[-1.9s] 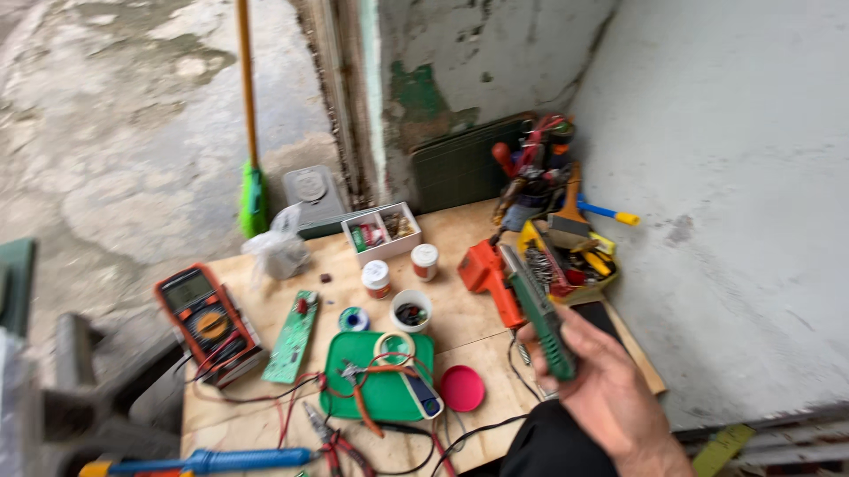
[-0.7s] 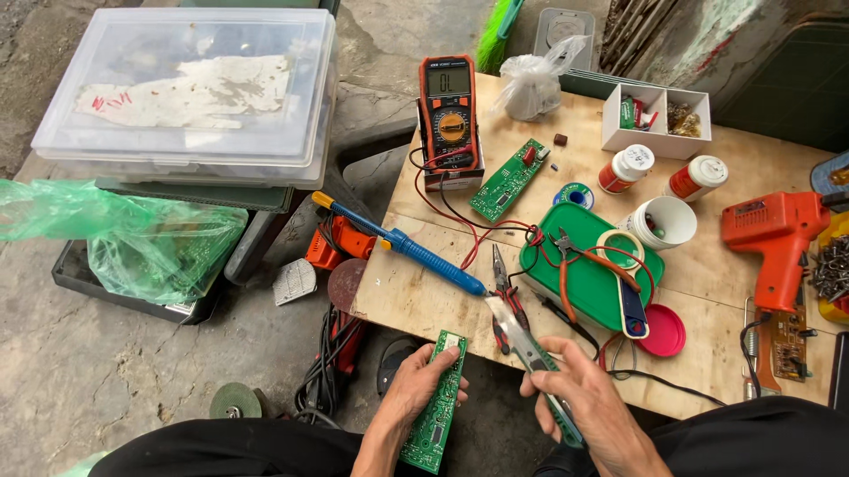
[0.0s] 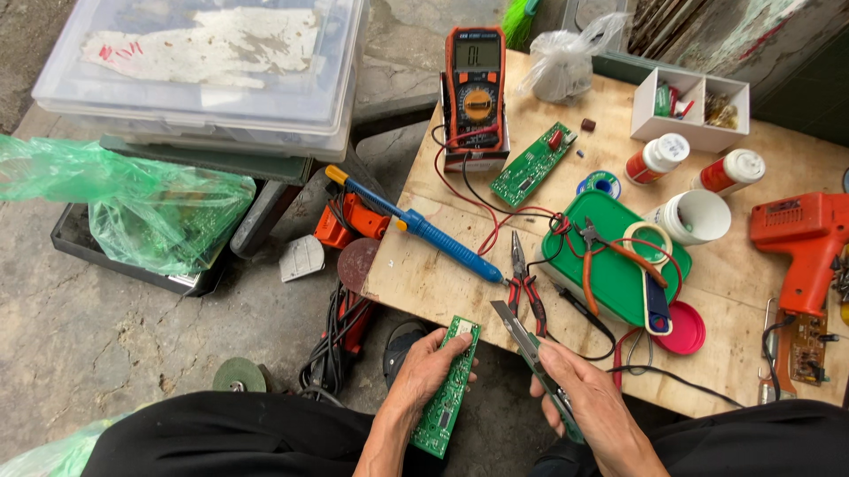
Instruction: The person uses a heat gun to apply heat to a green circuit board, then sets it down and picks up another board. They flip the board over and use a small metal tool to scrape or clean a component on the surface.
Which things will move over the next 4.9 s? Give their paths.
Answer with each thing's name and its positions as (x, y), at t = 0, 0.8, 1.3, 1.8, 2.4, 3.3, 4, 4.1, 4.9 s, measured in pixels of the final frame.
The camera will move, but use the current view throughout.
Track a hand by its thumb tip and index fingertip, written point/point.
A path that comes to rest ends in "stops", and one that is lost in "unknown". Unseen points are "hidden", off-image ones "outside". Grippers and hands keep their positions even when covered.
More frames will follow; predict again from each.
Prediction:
green utility knife: (539, 367) (526, 387) (520, 393) (522, 386) (525, 372) (521, 366) stops
green circuit board with white connector: (446, 387) (439, 380) (440, 374) (440, 372) (437, 367) stops
left hand: (469, 333)/(474, 340) (464, 323)/(468, 352) (467, 319)/(466, 352) (469, 317)/(463, 350) (450, 305)/(462, 348) (447, 308)/(452, 342) stops
right hand: (543, 349)/(528, 336) (503, 360)/(488, 362) (494, 356)/(485, 347) (491, 357)/(485, 348) (482, 342)/(494, 359) (482, 342)/(481, 354) (476, 336)/(481, 357) (477, 336)/(482, 358) (476, 334)/(487, 361)

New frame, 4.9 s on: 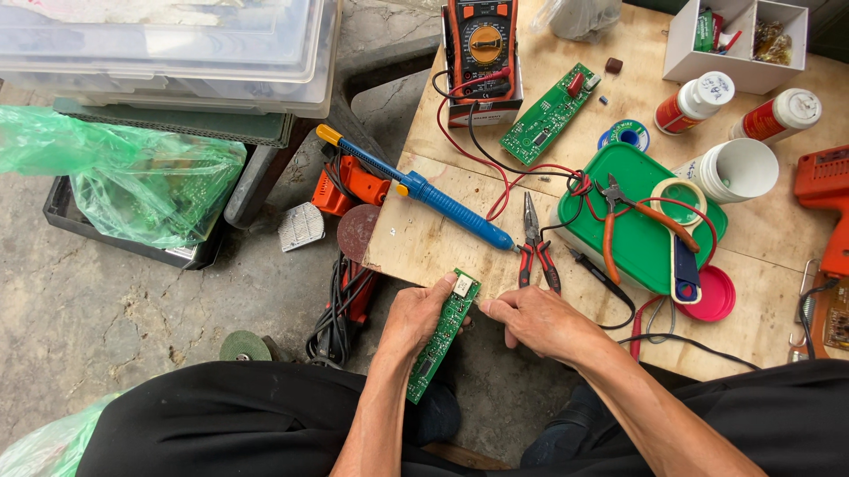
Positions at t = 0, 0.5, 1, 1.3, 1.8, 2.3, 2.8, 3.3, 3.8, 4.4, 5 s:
green utility knife: (533, 330) (533, 331) (539, 338) (537, 358) (524, 359) (528, 350) (534, 342) (534, 344) (528, 358) (510, 338) (516, 335)
green circuit board with white connector: (442, 337) (441, 337) (440, 336) (443, 339) (445, 341) (446, 338) (449, 335) (447, 340) (449, 343) (452, 352) (445, 353)
left hand: (452, 275)/(460, 310) (452, 276)/(459, 311) (453, 275)/(460, 313) (454, 273)/(465, 318) (453, 280)/(457, 316) (455, 281)/(456, 311) (456, 277)/(456, 314) (452, 277)/(456, 310) (455, 278)/(465, 317) (473, 310)/(466, 322) (444, 312)/(447, 313)
right hand: (485, 302)/(496, 329) (493, 304)/(498, 323) (508, 300)/(506, 326) (507, 302)/(494, 329) (488, 303)/(476, 306) (489, 304)/(479, 307) (493, 302)/(499, 317) (493, 300)/(499, 315) (490, 306)/(493, 330) (467, 296)/(472, 304) (487, 294)/(476, 297)

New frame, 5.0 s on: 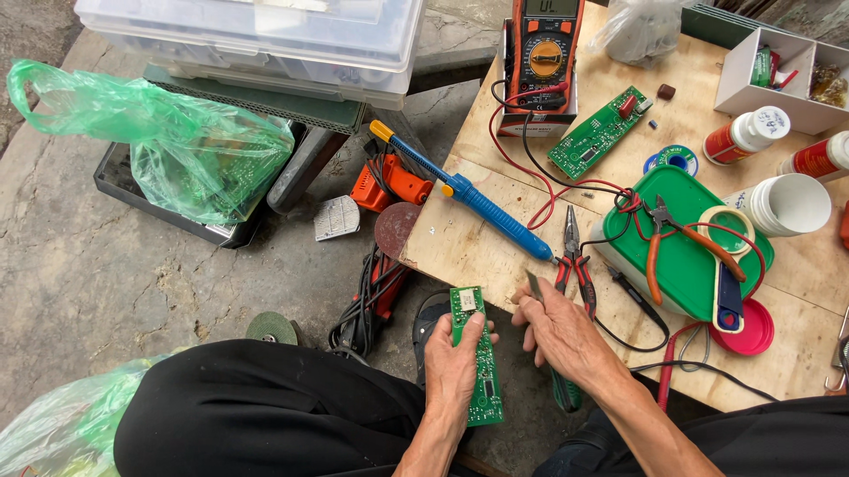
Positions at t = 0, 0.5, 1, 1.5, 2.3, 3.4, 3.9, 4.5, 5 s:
green utility knife: (552, 344) (523, 347) (480, 288) (470, 272) (464, 264) (463, 271) stops
green circuit board with white connector: (476, 355) (406, 314) (380, 304) (378, 300) (385, 297) stops
left hand: (479, 314)/(481, 316) (392, 271)/(377, 267) (398, 259)/(392, 256) (403, 259)/(398, 255) stops
right hand: (526, 300)/(513, 303) (495, 313)/(483, 313) (431, 259)/(431, 263) (422, 261)/(430, 261) (411, 259)/(424, 261) (426, 260)/(429, 265) (424, 258)/(432, 263) (426, 261)/(438, 264) (423, 262)/(430, 266)

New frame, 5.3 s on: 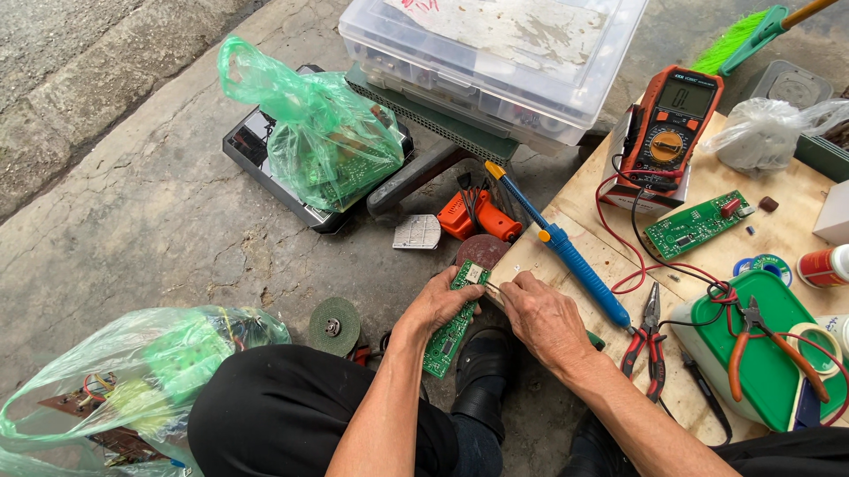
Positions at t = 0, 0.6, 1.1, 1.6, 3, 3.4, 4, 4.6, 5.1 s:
green utility knife: (544, 317) (542, 322) (544, 320) (543, 319) (543, 320) (544, 319) (544, 320) (568, 315) (606, 421)
green circuit board with white connector: (455, 319) (454, 320) (457, 320) (457, 320) (455, 320) (456, 321) (456, 321) (440, 335) (534, 390)
left hand: (483, 289)/(477, 281) (481, 286)/(475, 283) (483, 285)/(483, 280) (483, 286)/(482, 282) (481, 281)/(476, 279) (485, 286)/(480, 282) (487, 286)/(481, 283) (453, 302)/(441, 299) (559, 349)/(557, 356)
right hand: (503, 296)/(507, 302) (506, 306)/(504, 301) (508, 303)/(506, 297) (507, 304)/(505, 292) (510, 302)/(506, 306) (509, 302)/(507, 305) (508, 301)/(507, 304) (531, 292)/(535, 297) (593, 357)/(579, 379)

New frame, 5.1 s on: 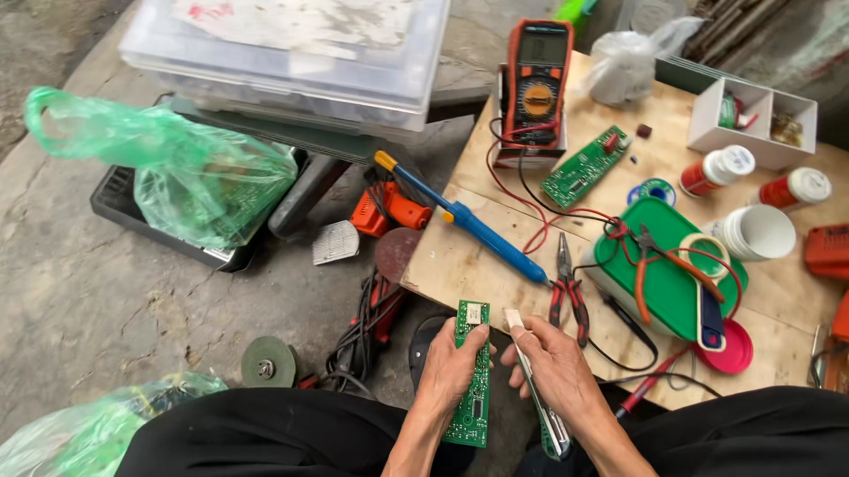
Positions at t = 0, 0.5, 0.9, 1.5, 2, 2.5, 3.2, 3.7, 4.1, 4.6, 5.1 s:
right hand: (513, 326)/(506, 351) (507, 329)/(488, 325) (503, 337)/(486, 349) (499, 337)/(491, 356) (500, 338)/(490, 356) (503, 343)/(488, 355) (503, 342)/(487, 351) (503, 341)/(497, 366) (499, 336)/(494, 363) (503, 339)/(498, 364) (503, 340)/(493, 359)

